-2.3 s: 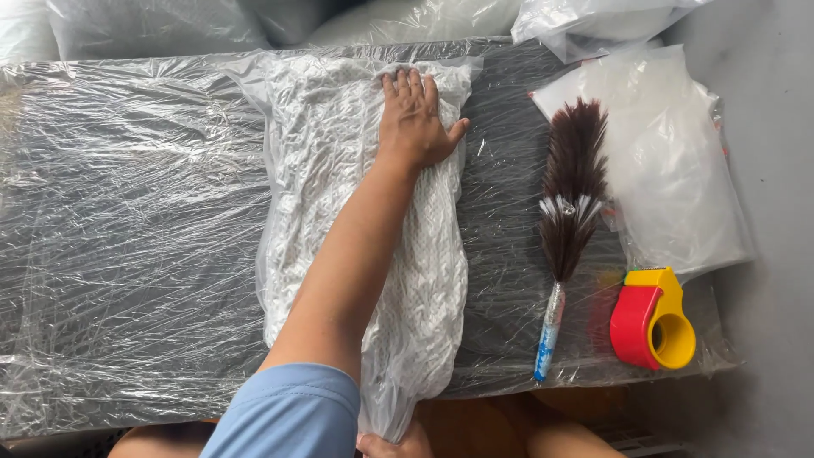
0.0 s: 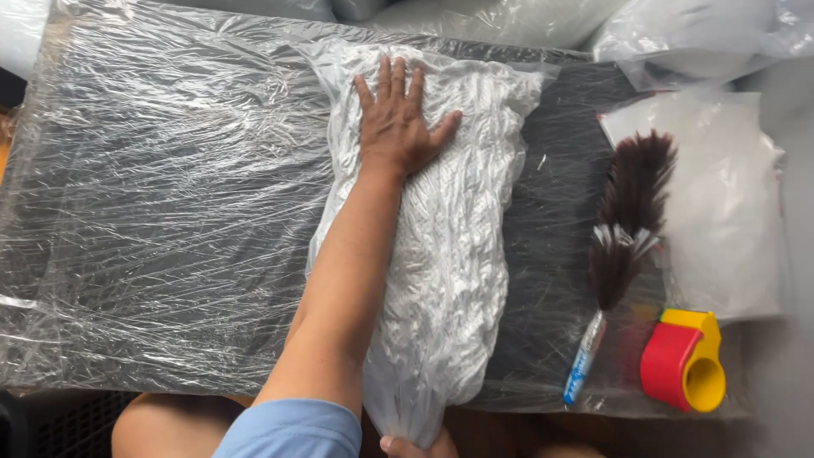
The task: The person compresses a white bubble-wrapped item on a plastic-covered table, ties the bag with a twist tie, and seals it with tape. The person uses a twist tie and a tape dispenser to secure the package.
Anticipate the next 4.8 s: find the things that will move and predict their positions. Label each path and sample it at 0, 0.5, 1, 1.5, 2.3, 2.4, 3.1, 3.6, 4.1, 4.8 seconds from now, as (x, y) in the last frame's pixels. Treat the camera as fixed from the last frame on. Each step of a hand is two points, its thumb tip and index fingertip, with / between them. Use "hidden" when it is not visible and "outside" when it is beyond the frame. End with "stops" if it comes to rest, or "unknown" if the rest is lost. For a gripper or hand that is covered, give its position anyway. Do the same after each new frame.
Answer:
left hand: (459, 109)/(421, 61) (546, 267)/(510, 189) (529, 274)/(503, 209) (523, 274)/(500, 208) (396, 268)/(376, 216) (395, 266)/(375, 213) (408, 250)/(375, 213) (477, 232)/(444, 173) (475, 231)/(442, 173) (555, 348)/(526, 276)
right hand: (387, 439)/(401, 419) (382, 430)/(390, 440) (387, 434)/(392, 457) (385, 435)/(391, 457) (382, 423)/(382, 416) (381, 424)/(381, 419) (381, 428)/(380, 408) (382, 434)/(381, 414) (383, 432)/(387, 436) (392, 417)/(389, 408)

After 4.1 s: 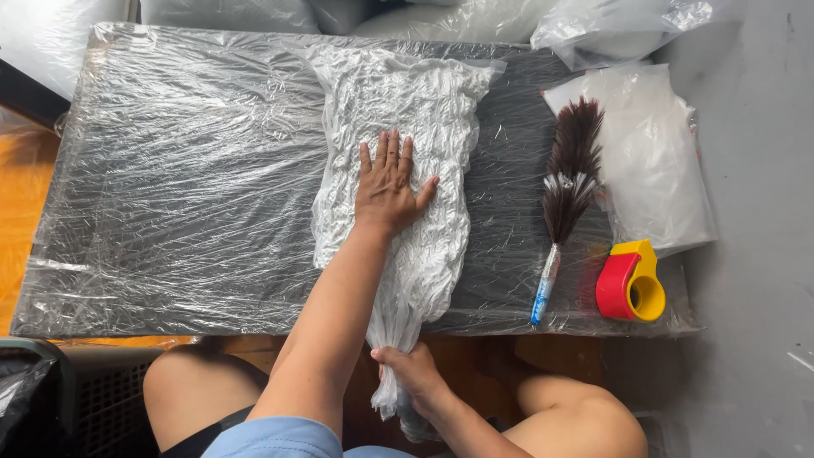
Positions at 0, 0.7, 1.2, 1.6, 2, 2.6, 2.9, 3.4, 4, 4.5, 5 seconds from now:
left hand: (438, 176)/(410, 136) (507, 261)/(483, 212) (513, 265)/(484, 211) (420, 202)/(379, 154) (414, 200)/(374, 154) stops

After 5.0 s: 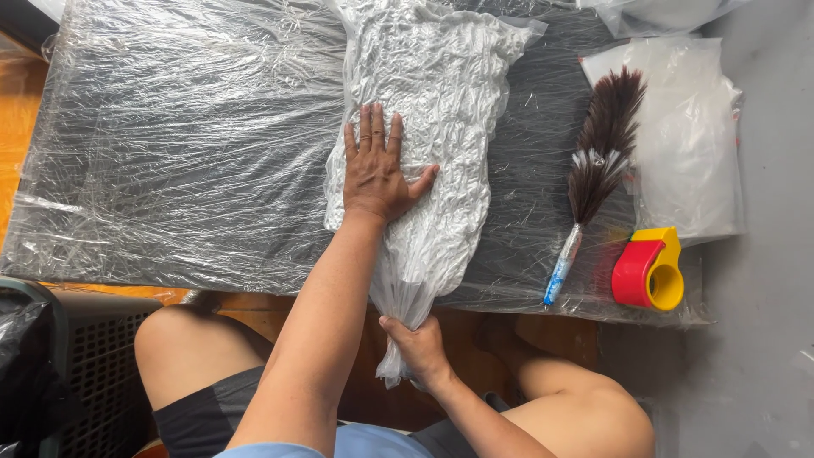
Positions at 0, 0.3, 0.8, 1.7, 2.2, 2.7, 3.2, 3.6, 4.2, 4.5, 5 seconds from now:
clear plastic bag with white item inside: (417, 145) (417, 145) (417, 144) (418, 142) (416, 142) (416, 136) (415, 141) (416, 146) (420, 167) (432, 187) (407, 161)
gray vacuum hose nozzle: (417, 383) (418, 383) (418, 383) (422, 382) (425, 385) (425, 378) (426, 385) (425, 387) (409, 401) (409, 431) (374, 396)
left hand: (435, 165)/(396, 112) (435, 166)/(396, 111) (435, 166)/(396, 112) (436, 164)/(397, 110) (327, 107)/(327, 111) (334, 84)/(331, 92) (325, 119)/(325, 123) (313, 118)/(312, 124) (372, 344)/(404, 322) (373, 365)/(408, 370) (392, 392)/(370, 346)
right hand: (384, 318)/(387, 323) (384, 318)/(388, 322) (384, 318)/(386, 316) (385, 316)/(387, 312) (381, 316)/(390, 313) (379, 315)/(388, 313) (380, 314)/(390, 309) (382, 315)/(392, 308) (378, 313)/(386, 320) (377, 303)/(378, 314) (384, 258)/(372, 257)

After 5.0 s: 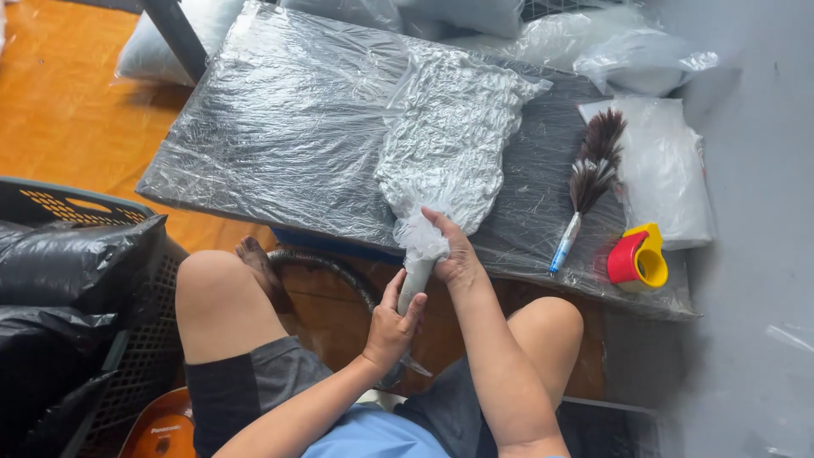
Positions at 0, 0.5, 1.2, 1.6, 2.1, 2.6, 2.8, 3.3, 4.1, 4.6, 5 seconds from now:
clear plastic bag with white item inside: (449, 137) (443, 137) (451, 134) (448, 138) (444, 134) (437, 136) (440, 138) (435, 183) (451, 146) (455, 132) (455, 130)
gray vacuum hose nozzle: (412, 288) (409, 293) (404, 317) (318, 305) (404, 277) (434, 272) (475, 303) (475, 303) (475, 303) hidden hidden
left hand: (424, 294)/(406, 273) (423, 316)/(411, 306) (412, 359)/(397, 345) (322, 295)/(338, 306) (390, 259)/(393, 261) (412, 259)/(425, 254) (421, 268)/(428, 269) (155, 419)/(144, 434) outside (329, 191)/(322, 192) (417, 163)/(389, 175)
right hand: (423, 211)/(412, 215) (426, 217)/(417, 220) (464, 204)/(465, 214) (432, 241)/(446, 236) (453, 246)/(456, 252) (447, 246)/(455, 252) (451, 246)/(464, 251) (469, 252)/(484, 252) (462, 255)/(473, 254) (459, 246)/(461, 257) (461, 249)/(461, 261)

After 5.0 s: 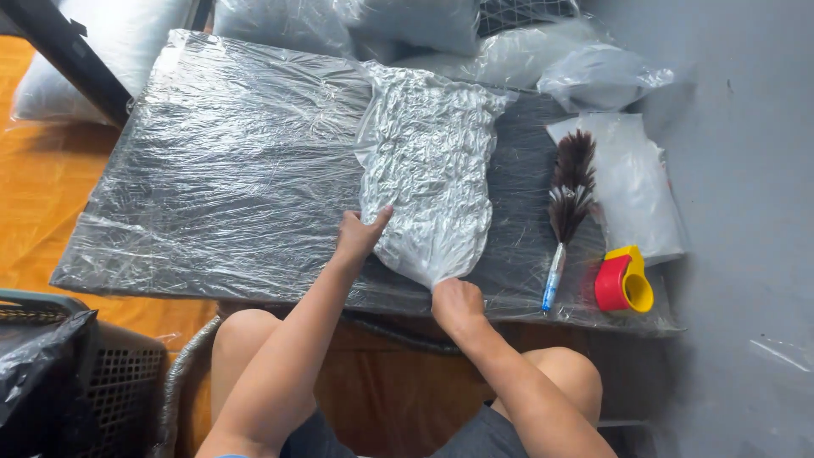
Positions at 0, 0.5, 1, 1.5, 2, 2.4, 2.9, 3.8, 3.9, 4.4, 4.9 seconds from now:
clear plastic bag with white item inside: (430, 168) (434, 167) (408, 141) (404, 170) (413, 174) (414, 163) (411, 172) (415, 181) (417, 181) (424, 184) (447, 205)
left hand: (393, 208)/(361, 219) (398, 194)/(373, 200) (458, 259)/(467, 192) (433, 212)/(417, 183) (390, 197)/(363, 216) (397, 182)/(358, 175) (458, 283)/(453, 229) (404, 286)/(394, 282) (404, 284)/(390, 278) (423, 304)/(418, 300) (427, 316)/(424, 309)
right hand: (448, 295)/(449, 306) (454, 292)/(456, 302) (396, 280)/(404, 282) (403, 287)/(417, 292) (427, 286)/(426, 284) (429, 276)/(427, 279) (398, 311)/(397, 312) (394, 300)/(403, 311) (396, 286)/(402, 303) (416, 312)/(419, 317) (416, 340)/(423, 330)

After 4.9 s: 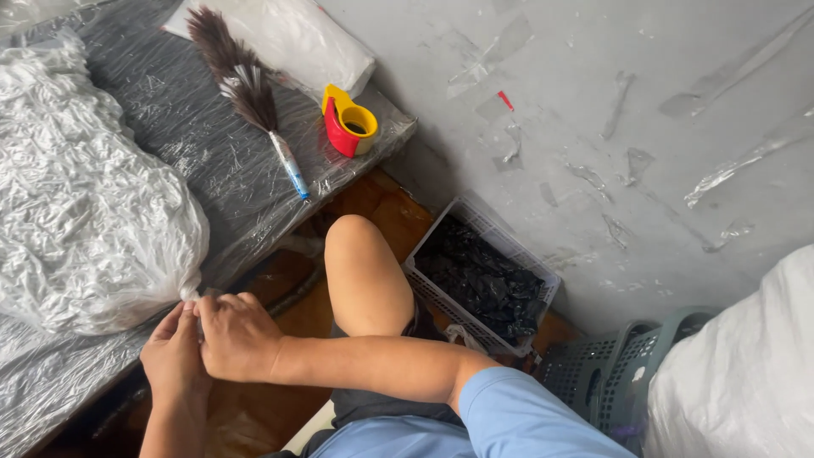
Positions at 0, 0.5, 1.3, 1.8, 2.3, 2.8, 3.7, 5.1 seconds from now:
clear plastic bag with white item inside: (79, 197) (89, 205) (120, 225) (123, 223) (45, 203) (43, 208) (64, 224) (78, 230)
strip of clear tape: (618, 104) (618, 104) (618, 104) (615, 99) (489, 123) (214, 268) (191, 287) (202, 295)
left hand: (194, 304)/(193, 300) (193, 296)/(194, 298) (195, 302)/(195, 304) (196, 299)/(196, 304) (205, 300)/(207, 301) (209, 287)/(219, 286) (223, 283)/(222, 295) (225, 287)/(226, 294)
right hand: (200, 333)/(204, 316) (315, 238)/(315, 233) (585, 156)/(601, 155) (605, 129)/(604, 132) (506, 161)/(500, 165) (274, 251)/(275, 261) (228, 287)/(227, 263) (244, 292)/(238, 279)

